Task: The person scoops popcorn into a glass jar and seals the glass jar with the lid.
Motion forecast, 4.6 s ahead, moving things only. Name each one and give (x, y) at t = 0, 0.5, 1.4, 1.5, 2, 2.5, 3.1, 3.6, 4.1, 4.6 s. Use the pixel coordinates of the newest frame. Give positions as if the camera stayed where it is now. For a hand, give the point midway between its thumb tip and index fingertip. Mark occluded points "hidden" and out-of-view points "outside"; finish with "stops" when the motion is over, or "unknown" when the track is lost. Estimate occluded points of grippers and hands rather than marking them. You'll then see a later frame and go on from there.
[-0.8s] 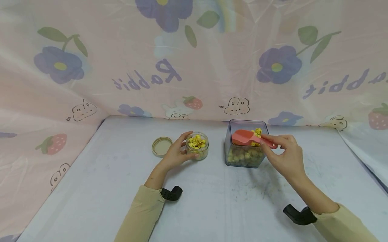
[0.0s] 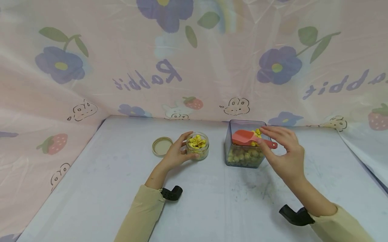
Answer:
right hand: (262, 137) (247, 141) (225, 142) (223, 142) (214, 145) (210, 147) (206, 147) (206, 146) stops

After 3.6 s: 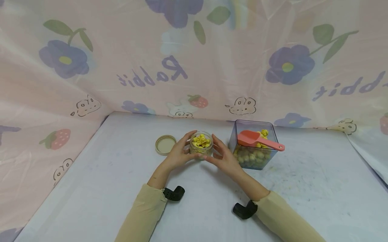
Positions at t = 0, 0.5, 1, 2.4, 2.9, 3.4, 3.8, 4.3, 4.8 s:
round beige jar lid: (166, 145) (166, 145) (166, 145) (166, 145) (166, 145) (166, 144) (166, 145) (168, 143) (173, 140)
left hand: (201, 143) (200, 143) (200, 144) (172, 139) (166, 140) (166, 143) (166, 145) (167, 143) (173, 140)

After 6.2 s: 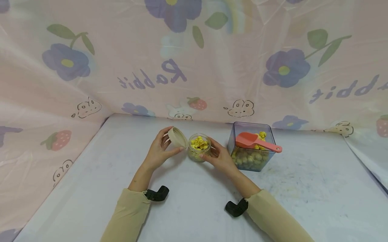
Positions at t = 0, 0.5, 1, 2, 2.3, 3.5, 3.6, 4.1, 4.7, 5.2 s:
round beige jar lid: (178, 138) (181, 136) (187, 135) (194, 137) (196, 137) (199, 140) stops
left hand: (179, 139) (183, 135) (187, 137) (195, 137) (198, 138) (200, 140) stops

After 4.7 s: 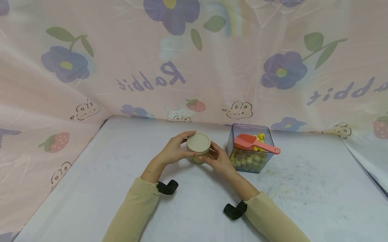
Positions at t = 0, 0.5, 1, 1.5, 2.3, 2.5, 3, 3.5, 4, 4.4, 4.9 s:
right hand: (204, 149) (205, 148) (208, 149) (207, 140) (203, 141) stops

